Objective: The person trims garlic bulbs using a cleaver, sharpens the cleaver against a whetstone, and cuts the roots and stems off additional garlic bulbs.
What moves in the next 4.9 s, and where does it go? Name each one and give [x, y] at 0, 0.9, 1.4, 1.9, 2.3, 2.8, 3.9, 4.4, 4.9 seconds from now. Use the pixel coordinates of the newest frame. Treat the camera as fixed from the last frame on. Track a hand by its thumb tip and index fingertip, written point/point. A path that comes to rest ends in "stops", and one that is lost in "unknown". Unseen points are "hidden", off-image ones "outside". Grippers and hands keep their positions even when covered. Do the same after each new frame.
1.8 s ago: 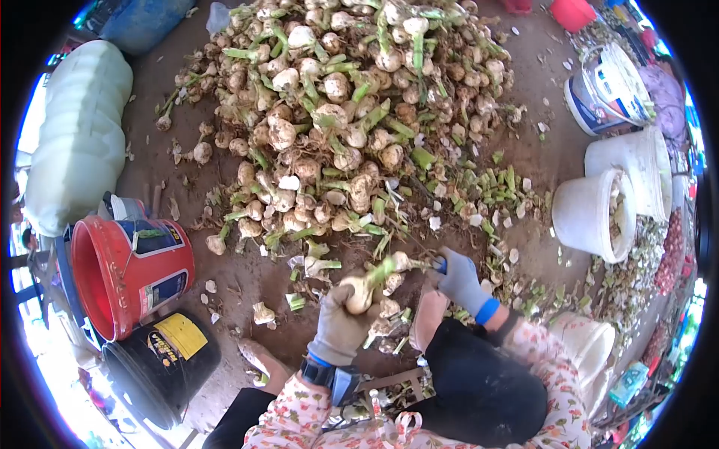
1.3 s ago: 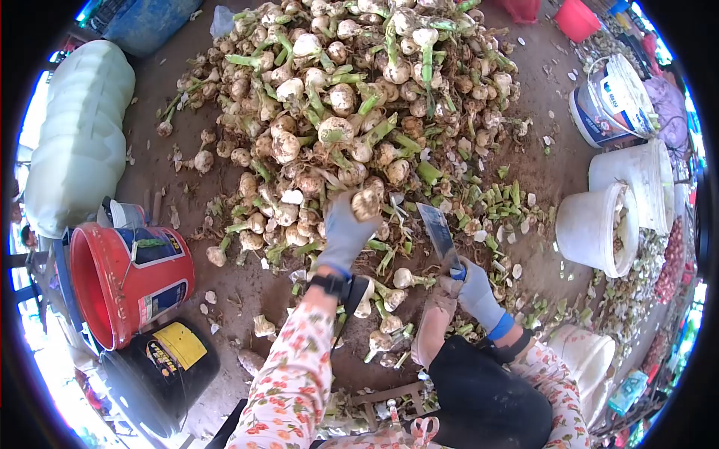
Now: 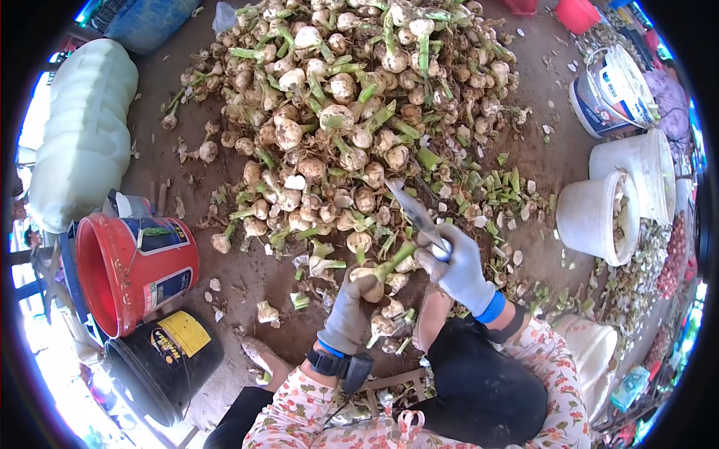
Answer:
steel cleaver: [418, 217] [419, 207] [654, 200] [445, 221] [399, 228] [347, 291] [391, 263] [408, 236] [347, 298]
garlic bulb: [366, 283] [374, 240] hidden hidden hidden hidden hidden hidden hidden
garlic bulb: hidden hidden hidden hidden [303, 245] [354, 267] [360, 292] hidden hidden
garlic bulb: hidden hidden hidden hidden [315, 223] [315, 223] [315, 223] [306, 216] [347, 270]
left hand: [374, 277]/[374, 264] [383, 257]/[368, 227] [349, 279]/[342, 252] [321, 246]/[318, 223] [318, 255]/[306, 231] [364, 290]/[341, 256] [375, 285]/[377, 278] [320, 228]/[317, 211] [367, 290]/[351, 255]
right hand: [417, 260]/[423, 247] [411, 257]/[412, 240] [636, 220]/[650, 221] [449, 260]/[460, 244] [412, 269]/[420, 251] [398, 294]/[386, 275] [413, 274]/[415, 258] [420, 270]/[429, 263] [396, 297]/[392, 281]

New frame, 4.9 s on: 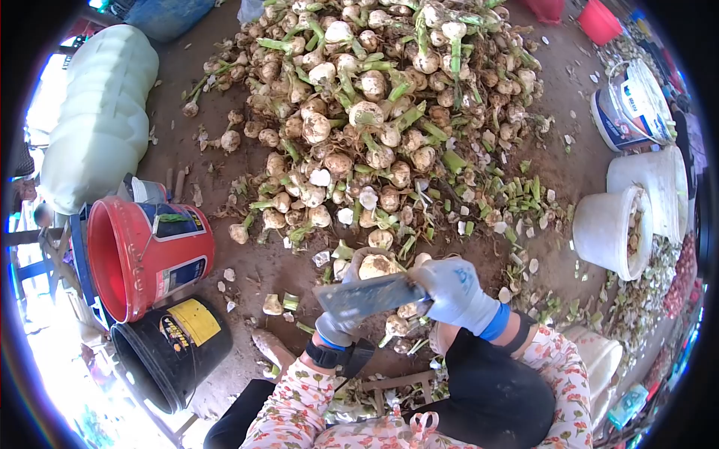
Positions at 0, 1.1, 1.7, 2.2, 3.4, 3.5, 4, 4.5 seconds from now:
steel cleaver: [371, 296] [382, 267] [381, 236] [365, 273] [402, 240] [400, 239] [349, 290] [367, 287]
garlic bulb: [377, 268] [367, 282] [369, 283] [362, 284] hidden hidden hidden hidden
garlic bulb: [319, 216] [319, 216] [319, 216] [319, 216] [320, 219] [323, 220] [351, 259] [353, 267]
left hand: [392, 289]/[378, 253] [387, 281]/[379, 274] [389, 288]/[378, 276] [381, 283]/[373, 278] [336, 230]/[316, 212] [338, 232]/[320, 212] [366, 278]/[359, 251] [360, 285]/[365, 264]
right hand: [419, 298]/[417, 282] [422, 285]/[419, 269] [390, 279]/[392, 265] [405, 295]/[398, 271] [417, 274]/[425, 258] [414, 274]/[423, 258] [398, 291]/[389, 273] [407, 279]/[403, 266]

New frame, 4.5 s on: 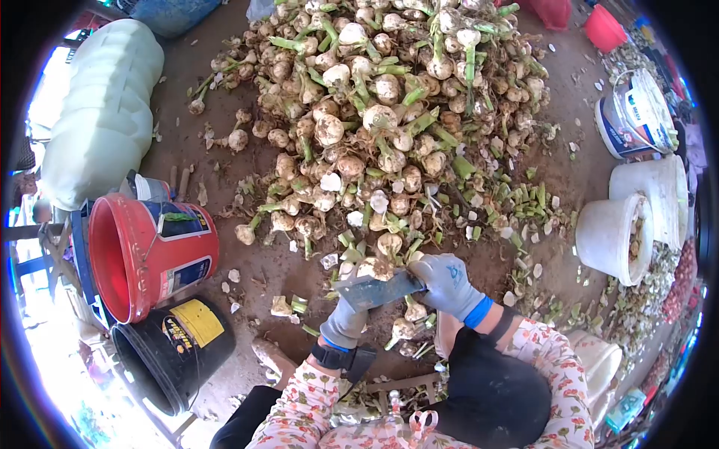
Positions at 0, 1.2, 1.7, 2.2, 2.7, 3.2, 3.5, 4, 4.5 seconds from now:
steel cleaver: [380, 291] [380, 288] [421, 263] [411, 242] [351, 303] [411, 229] [413, 229] [409, 254] [398, 241]
garlic bulb: [368, 271] [364, 279] [353, 286] hidden hidden hidden hidden hidden hidden
garlic bulb: [310, 227] [310, 227] [310, 227] [307, 228] [352, 274] [366, 280] [373, 302] hidden hidden
garlic bulb: [282, 220] [282, 220] [282, 220] [282, 220] [282, 220] [282, 220] [282, 220] [282, 220] [308, 248]
left hand: [375, 289]/[378, 268] [385, 293]/[381, 284] [371, 290]/[357, 272] [315, 233]/[301, 232] [361, 286]/[352, 259] [385, 318]/[388, 254] [400, 306]/[396, 290] [356, 285]/[338, 266] [313, 258]/[317, 245]
right hand: [419, 283]/[416, 270] [417, 295]/[412, 277] [428, 279]/[432, 264] [421, 277]/[430, 266] [400, 304]/[389, 284] [409, 276]/[410, 266] [412, 275]/[411, 263] [423, 279]/[430, 265] [411, 274]/[418, 262]

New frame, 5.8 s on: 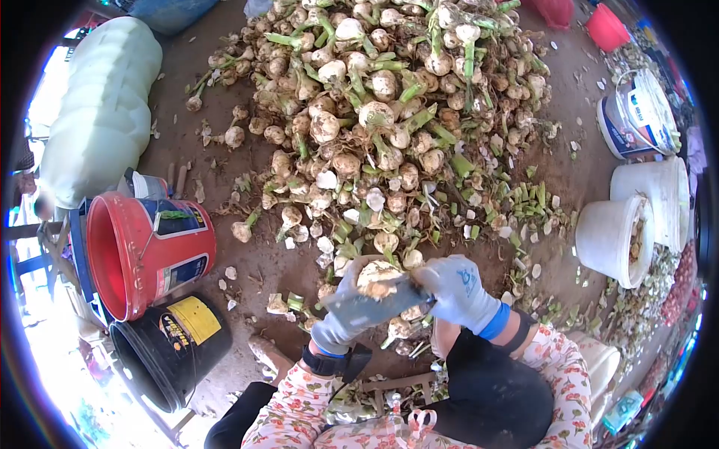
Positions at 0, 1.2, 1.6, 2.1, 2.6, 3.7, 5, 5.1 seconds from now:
steel cleaver: [376, 305] [413, 251] [412, 239] [356, 300] [431, 208] [399, 253] [387, 290] [378, 299]
garlic bulb: [380, 280] [349, 297] hidden hidden hidden hidden hidden hidden
garlic bulb: [291, 216] [291, 216] [303, 220] [362, 273] [374, 284] hidden hidden hidden
garlic bulb: [242, 231] [242, 231] [242, 231] [242, 231] [242, 231] [312, 271] [385, 265] [389, 269]
left hand: [402, 307]/[382, 259] [352, 285]/[342, 267] [312, 228]/[296, 216] [378, 292]/[366, 266] [392, 308]/[386, 267] [314, 260]/[319, 253] [399, 286]/[377, 252] [407, 288]/[381, 253]
right hand: [422, 293]/[416, 279] [428, 275]/[433, 262] [424, 273]/[431, 262] [402, 294]/[397, 280] [413, 259]/[414, 250] [412, 268]/[416, 254] [432, 298]/[425, 275] [427, 303]/[419, 281]

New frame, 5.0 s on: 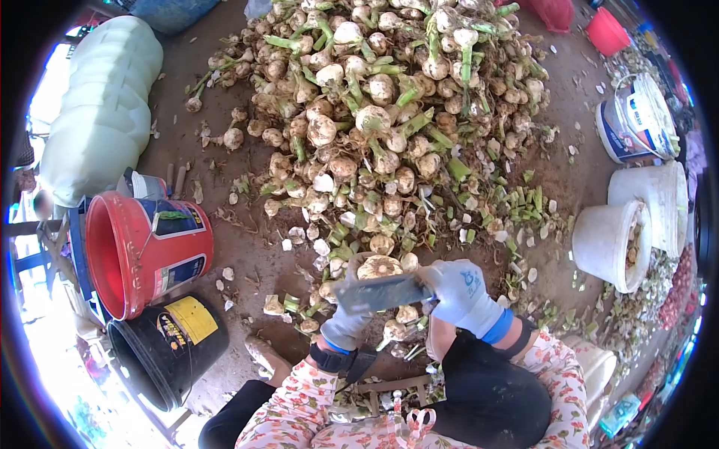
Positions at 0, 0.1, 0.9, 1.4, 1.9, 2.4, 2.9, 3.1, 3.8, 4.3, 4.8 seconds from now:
steel cleaver: [381, 293] [371, 302] [414, 245] [377, 267] [359, 301] [370, 301] [422, 229] [430, 224] [419, 242] [378, 271] [362, 301]
garlic bulb: hidden hidden [306, 205] [356, 252] [367, 271] [376, 270] [393, 290] [397, 307] [349, 300] hidden hidden
garlic bulb: hidden hidden hidden hidden hidden hidden hidden hidden [330, 244] [362, 255] [364, 276]
left hand: [392, 289]/[372, 256] [401, 292]/[376, 257] [337, 228]/[320, 199] [365, 274]/[356, 239] [380, 295]/[366, 257] [390, 287]/[377, 254] [394, 328]/[405, 263] [404, 337]/[402, 271] [335, 275]/[327, 271] [365, 276]/[354, 244] [378, 292]/[369, 265]
right hand: [425, 301]/[418, 279] [421, 306]/[413, 285] [427, 274]/[435, 262] [411, 281]/[410, 263] [405, 298]/[402, 284] [414, 301]/[412, 283] [414, 271]/[416, 260] [419, 270]/[416, 263] [430, 271]/[437, 260] [406, 287]/[409, 271] [409, 294]/[407, 282]

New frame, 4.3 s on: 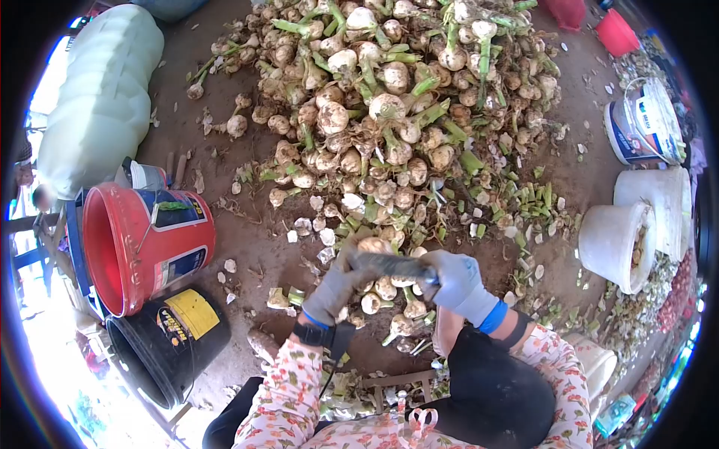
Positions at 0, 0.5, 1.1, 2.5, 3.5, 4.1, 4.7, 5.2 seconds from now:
steel cleaver: [392, 266] [375, 297] [436, 213] [629, 223] [639, 344] [622, 264] [617, 301] [598, 302]
white bucket with water: [594, 361] [594, 361] [594, 361] [594, 361] [594, 361] [594, 361] [590, 404] [574, 410]
whetstone: hidden hidden hidden hidden [604, 423] [583, 380] [563, 388] [550, 397]
garlic bulb: [374, 249] [379, 272] [387, 284] hidden hidden hidden hidden hidden
left hand: [377, 271]/[366, 237] [394, 288]/[384, 260] [411, 296]/[392, 264] [404, 251]/[396, 234] [565, 347]/[571, 312] [553, 342]/[562, 324] [560, 367]/[571, 346] [541, 367]/[548, 350]
right hand: [421, 283]/[424, 266] [423, 290]/[423, 278] [430, 265]/[433, 251] [610, 253]/[617, 245] [618, 369]/[618, 354] [580, 383]/[585, 381] [556, 401]/[557, 400] [541, 409]/[547, 405]

